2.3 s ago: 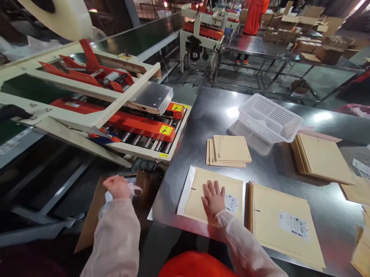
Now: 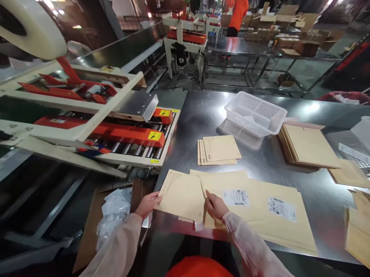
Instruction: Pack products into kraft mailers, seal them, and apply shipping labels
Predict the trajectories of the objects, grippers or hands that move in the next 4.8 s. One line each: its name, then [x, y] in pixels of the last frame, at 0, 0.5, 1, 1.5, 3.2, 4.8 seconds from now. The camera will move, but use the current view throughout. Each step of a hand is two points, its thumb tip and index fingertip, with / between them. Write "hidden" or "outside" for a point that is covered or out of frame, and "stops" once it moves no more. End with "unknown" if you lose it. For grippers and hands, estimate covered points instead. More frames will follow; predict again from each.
labeled kraft mailer: [230, 200] [217, 205] [210, 209] [213, 206] [203, 182] [203, 182]
labeled kraft mailer: [280, 214] [280, 214] [280, 214] [280, 214] [299, 222] [222, 198]
white adhesive backing strips: [147, 219] [152, 216] [157, 214] [161, 211] [203, 173] hidden
left hand: [165, 196]/[166, 195] [192, 196]/[195, 200] [181, 178]/[183, 180] [170, 184]/[168, 181] [208, 149]/[205, 150] [199, 201]/[200, 202]
right hand: [208, 199]/[204, 190] [196, 203]/[192, 192] [200, 200]/[201, 188] [199, 206]/[199, 194] [269, 206]/[266, 201] [203, 202]/[200, 193]

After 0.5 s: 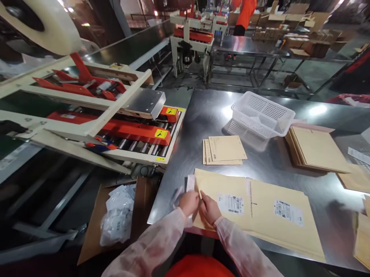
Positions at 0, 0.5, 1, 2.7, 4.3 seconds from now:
labeled kraft mailer: [224, 204] [217, 207] [220, 204] [212, 180] [212, 180]
labeled kraft mailer: [285, 216] [285, 216] [285, 216] [306, 226] [228, 198]
white adhesive backing strips: [158, 212] [163, 210] [167, 208] [209, 172] hidden
left hand: [198, 195]/[200, 198] [187, 176]/[188, 178] [176, 181]/[173, 178] [214, 148]/[211, 149] [205, 200]/[205, 200]
right hand: [201, 201]/[197, 190] [205, 198]/[206, 186] [204, 204]/[204, 192] [275, 207]/[272, 202] [209, 200]/[205, 191]

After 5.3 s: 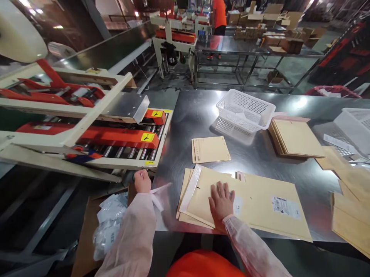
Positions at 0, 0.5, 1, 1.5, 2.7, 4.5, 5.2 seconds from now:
small kraft envelope: [212, 149] [212, 149] [212, 149] [213, 149] [191, 197] hidden hidden
labeled kraft mailer: [211, 199] [220, 201] [218, 202] [206, 199] [206, 199] hidden hidden
labeled kraft mailer: [276, 206] [276, 206] [276, 206] [276, 206] [219, 193] [215, 198] [220, 198]
white adhesive backing strips: [158, 195] [176, 188] [170, 200] hidden [184, 229] hidden [172, 188]
left hand: [157, 171]/[162, 173] [207, 174]/[205, 174] [188, 203]/[188, 210] [205, 158]/[199, 156] [191, 197]/[195, 200] unknown
right hand: [209, 197]/[210, 186] [203, 206]/[201, 193] [199, 202]/[198, 191] [247, 203]/[249, 195] [200, 196]/[197, 185] [202, 199]/[198, 190] [204, 199]/[204, 188]

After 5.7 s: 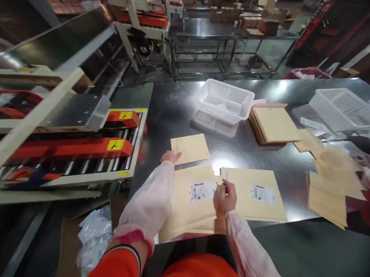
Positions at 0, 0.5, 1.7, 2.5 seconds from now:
labeled kraft mailer: [254, 195] [262, 193] [191, 198] [189, 198]
white adhesive backing strips: hidden hidden [140, 207] [134, 214]
right hand: [220, 188]/[218, 181] [238, 190]/[236, 183] [178, 202]/[175, 192] [183, 200]/[178, 191]

